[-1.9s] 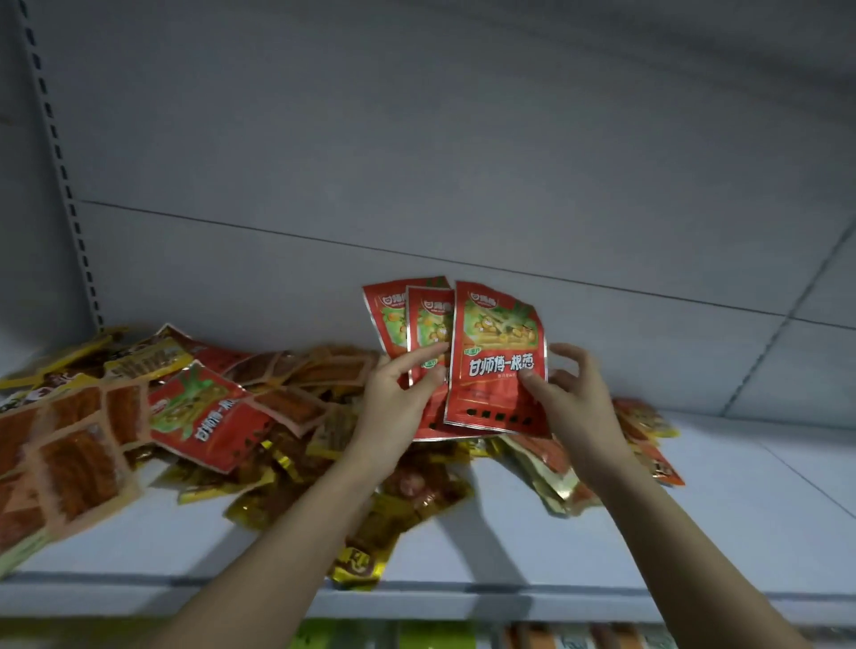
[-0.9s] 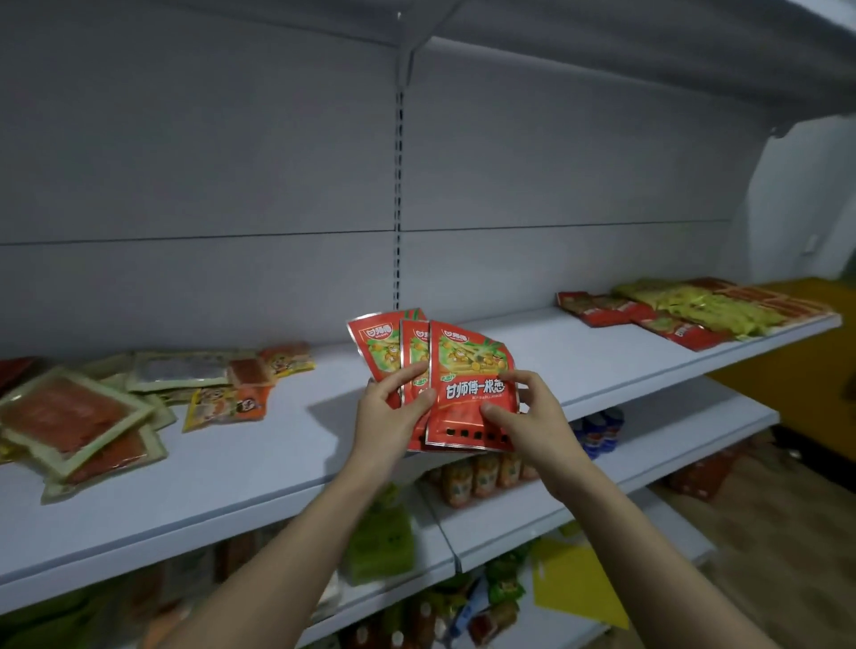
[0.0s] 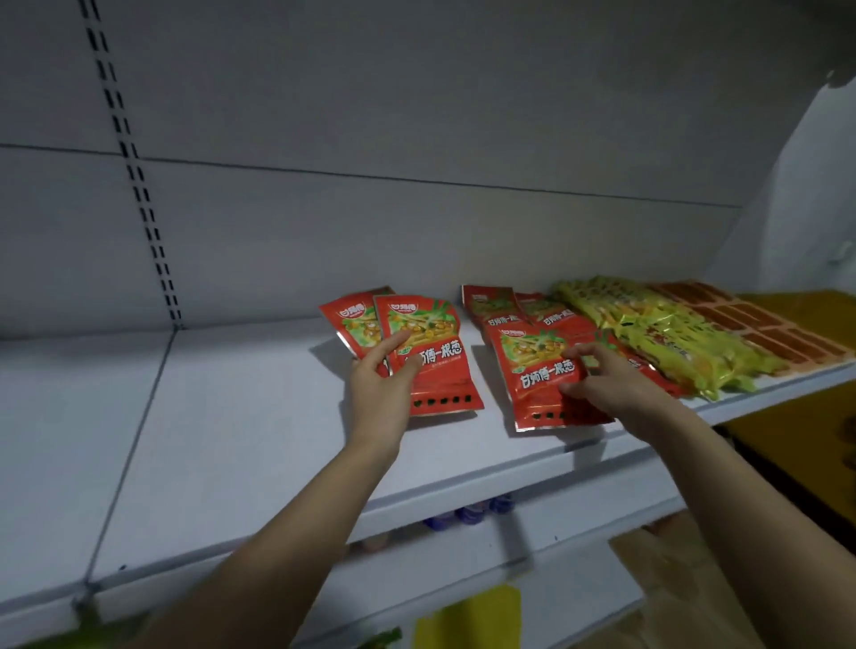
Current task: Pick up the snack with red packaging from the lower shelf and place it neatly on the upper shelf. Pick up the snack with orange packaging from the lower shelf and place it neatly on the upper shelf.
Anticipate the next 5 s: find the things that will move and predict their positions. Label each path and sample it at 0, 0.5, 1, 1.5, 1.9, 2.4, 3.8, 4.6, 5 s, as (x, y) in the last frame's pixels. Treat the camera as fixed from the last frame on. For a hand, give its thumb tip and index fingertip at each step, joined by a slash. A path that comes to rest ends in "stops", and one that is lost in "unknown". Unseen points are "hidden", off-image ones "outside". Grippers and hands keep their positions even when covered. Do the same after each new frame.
red snack packet: (546, 376) (551, 381) (564, 380) (564, 380) (564, 380) (564, 380) hidden hidden hidden
red snack packet: (428, 355) (469, 360) (535, 340) (580, 301) (560, 310) (548, 310) hidden hidden hidden
red snack packet: (358, 329) (407, 338) (474, 319) (508, 293) (513, 309) (509, 311) hidden hidden hidden
left hand: (417, 349)/(409, 328) (464, 360)/(441, 336) (532, 343)/(487, 309) (512, 311)/(504, 272) (508, 318)/(487, 277) (525, 313)/(506, 300) unknown
right hand: (557, 391)/(559, 359) (542, 394)/(525, 369) (564, 359)/(564, 312) (596, 308)/(593, 281) (560, 306)/(551, 286) (545, 315)/(536, 302) unknown

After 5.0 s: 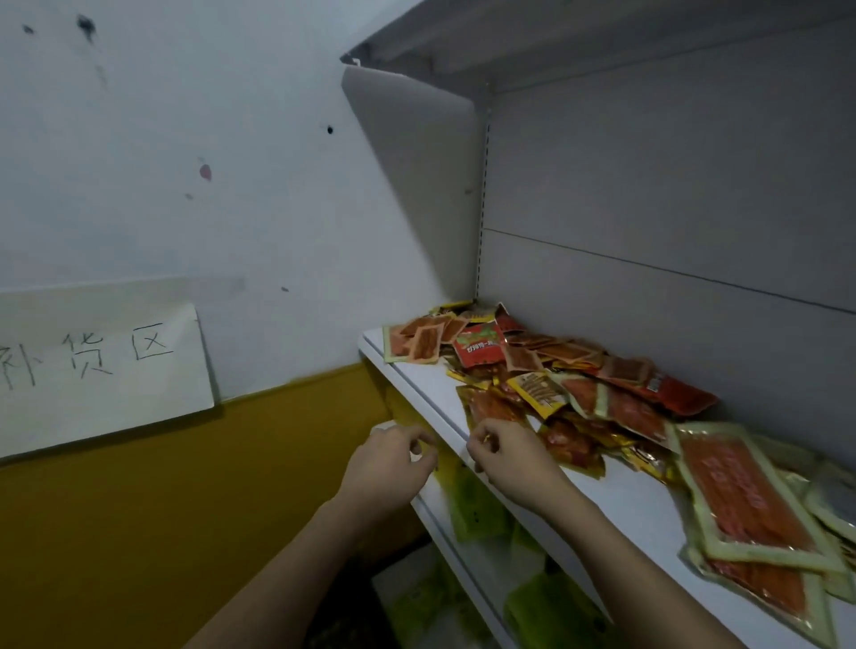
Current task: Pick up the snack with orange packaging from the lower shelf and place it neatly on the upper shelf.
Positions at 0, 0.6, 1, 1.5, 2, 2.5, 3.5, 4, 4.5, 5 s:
small orange snack packet: (425, 343) (425, 343) (427, 339) (411, 304) (396, 307) (388, 294) (376, 294) (391, 300) (385, 296) (400, 328)
small orange snack packet: hidden (435, 317) (435, 317) (435, 322) (444, 327) (404, 300) (393, 302) (404, 305) (400, 300) (417, 334)
small orange snack packet: hidden (414, 323) (414, 323) (414, 323) (414, 323) (415, 313) (417, 291) (415, 305) (411, 302) (418, 336)
small orange snack packet: hidden (430, 309) (430, 309) (430, 309) (430, 309) (430, 309) (430, 309) (431, 311) (420, 279) (401, 326)
left hand: (438, 441)/(438, 437) (394, 346)/(399, 344) (408, 327)/(409, 322) (401, 301)/(399, 289) (395, 308)/(395, 297) (402, 297)/(399, 285) (394, 296)/(394, 291) (409, 311)/(404, 300) (406, 308)/(403, 298) (403, 327)/(411, 317)
right hand: (469, 439)/(470, 456) (422, 335)/(426, 333) (435, 325)/(436, 331) (441, 297)/(444, 307) (447, 317)/(449, 318) (415, 292)/(416, 295) (421, 287)/(426, 288) (440, 322)/(461, 311) (443, 295)/(441, 295) (440, 344)/(442, 339)

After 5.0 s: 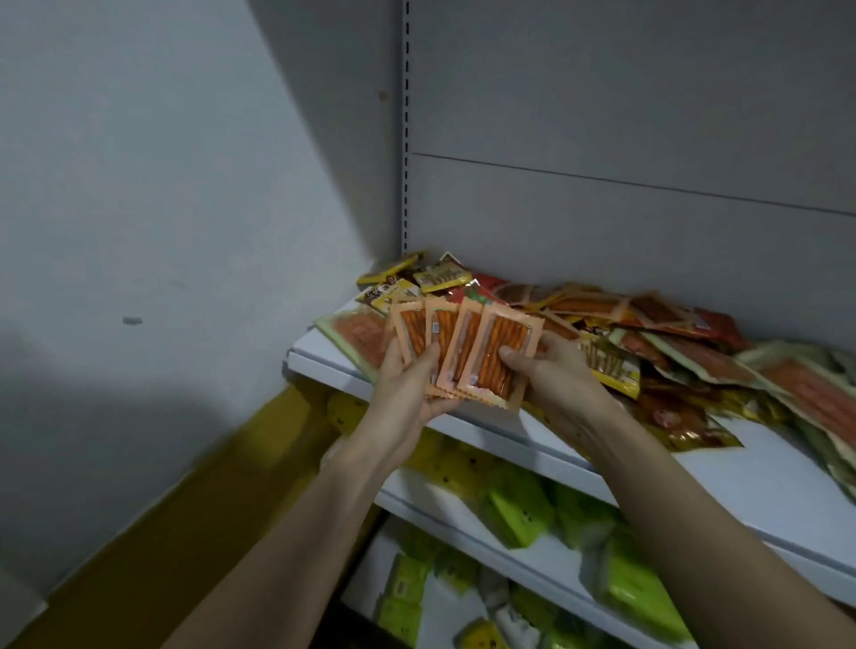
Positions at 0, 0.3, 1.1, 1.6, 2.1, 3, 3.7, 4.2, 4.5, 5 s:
small orange snack packet: (412, 339) (552, 365) hidden hidden hidden hidden hidden hidden hidden hidden
small orange snack packet: (443, 341) (577, 365) hidden hidden hidden hidden hidden hidden hidden hidden
small orange snack packet: (464, 348) (613, 382) hidden hidden hidden hidden hidden hidden hidden hidden
small orange snack packet: (502, 355) (675, 402) hidden hidden hidden hidden hidden hidden hidden hidden
left hand: (439, 341)/(434, 318) (570, 377)/(580, 357) unknown
right hand: (502, 351)/(494, 340) (660, 386)/(661, 371) unknown

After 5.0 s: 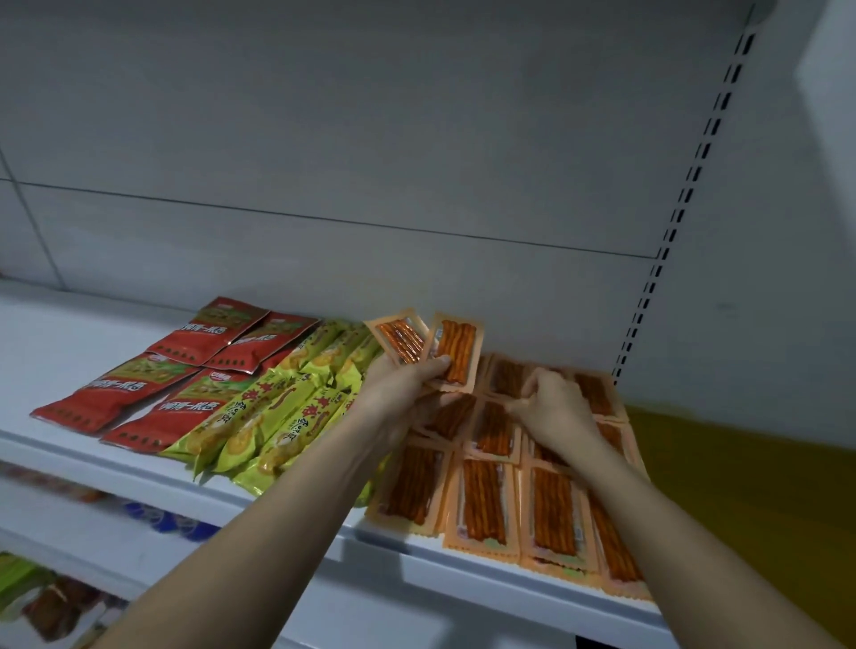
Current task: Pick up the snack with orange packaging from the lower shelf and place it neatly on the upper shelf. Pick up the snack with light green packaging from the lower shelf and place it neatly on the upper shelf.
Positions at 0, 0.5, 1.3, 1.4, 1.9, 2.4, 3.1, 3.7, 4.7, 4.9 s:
small orange snack packet: (401, 339) (482, 375) (553, 393) (580, 392) (612, 447) (623, 450) hidden hidden hidden hidden
small orange snack packet: (456, 352) (580, 386) hidden hidden hidden hidden hidden hidden hidden hidden
left hand: (451, 363)/(447, 354) (493, 378)/(503, 378) (553, 394)/(538, 385) (544, 385)/(534, 380) (523, 441)/(524, 423) (370, 385)/(366, 377) outside outside outside outside
right hand: (509, 398)/(523, 396) (584, 378)/(608, 361) (545, 372)/(567, 361) (579, 376)/(598, 359) (609, 433)/(629, 418) (400, 363)/(409, 376) outside outside outside outside

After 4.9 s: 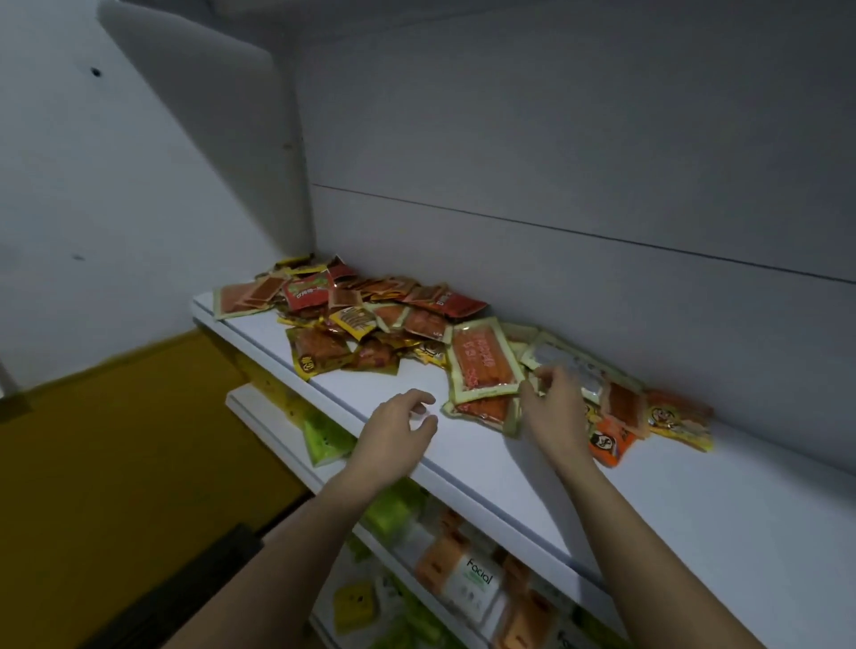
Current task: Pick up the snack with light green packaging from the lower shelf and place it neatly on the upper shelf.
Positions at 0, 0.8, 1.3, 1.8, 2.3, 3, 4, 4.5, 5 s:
light green snack packet: (481, 359) (461, 377) (442, 363) (438, 361) (434, 332) (430, 332) (428, 329) (433, 306) (567, 368)
light green snack packet: (484, 409) (488, 393) (490, 383) (542, 336) (469, 354) (461, 345) (443, 336) (439, 310) (572, 384)
light green snack packet: (567, 365) (567, 365) (567, 365) (561, 361) (554, 358) (576, 321) (493, 353) (493, 329) (655, 441)
left hand: (434, 412)/(435, 401) (440, 363)/(448, 349) (425, 351)/(423, 338) (423, 350)/(435, 330) (453, 344)/(454, 330) (444, 343)/(461, 334) (451, 343)/(459, 324) (460, 321)/(456, 297) (599, 419)/(608, 378)
right hand: (525, 384)/(531, 378) (479, 362)/(483, 352) (486, 383)/(512, 373) (551, 350)/(574, 336) (547, 347)/(550, 332) (578, 318)/(568, 316) (500, 335)/(503, 331) (494, 316)/(532, 299) (634, 442)/(676, 419)

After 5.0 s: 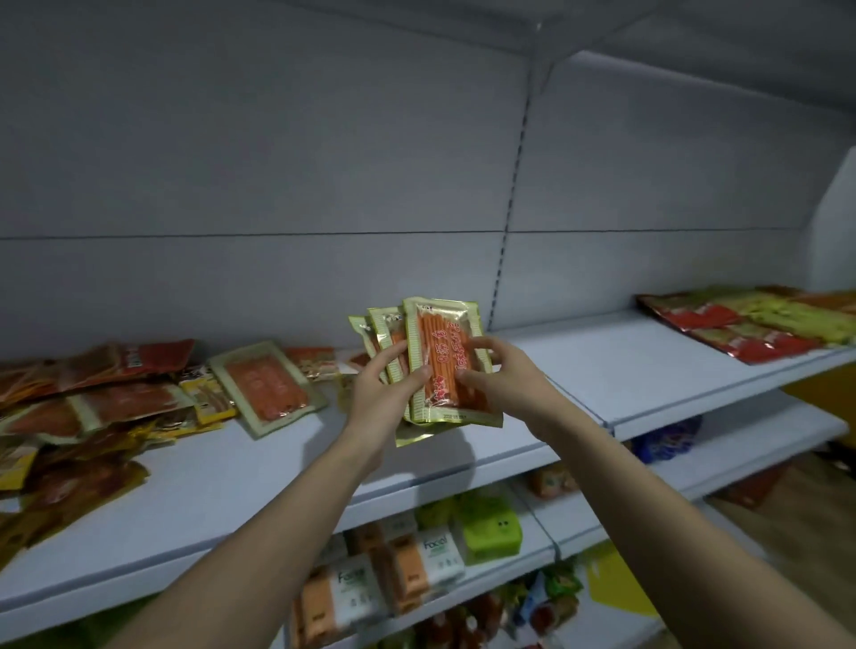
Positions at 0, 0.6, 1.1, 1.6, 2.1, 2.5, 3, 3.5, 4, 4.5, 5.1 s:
light green snack packet: (366, 348) (644, 357) (671, 339) (610, 307) (632, 307) (645, 311) (620, 307) (659, 314) (717, 340) (745, 347) (778, 353)
light green snack packet: (392, 355) (614, 365) (633, 354) (597, 320) (597, 322) (611, 321) stops
light green snack packet: (449, 361) (701, 373) (706, 360) (661, 330) (661, 318) (670, 319) stops
left hand: (429, 365)/(413, 336) (685, 380)/(656, 352) (693, 360)/(671, 343) (615, 317)/(604, 304) (608, 324)/(611, 309) (625, 321)/(608, 298) (577, 310)/(575, 293) (626, 324)/(606, 292) (633, 357)/(613, 362) (656, 363)/(625, 354) (661, 381)/(623, 390)
right hand: (458, 365)/(462, 338) (706, 382)/(706, 359) (710, 368)/(710, 348) (671, 320)/(670, 308) (656, 333)/(648, 322) (637, 314)/(632, 296) (627, 334)/(614, 331) (641, 309)/(635, 299) (702, 333)/(692, 321) (716, 366)/(693, 350) (695, 377)/(683, 386)

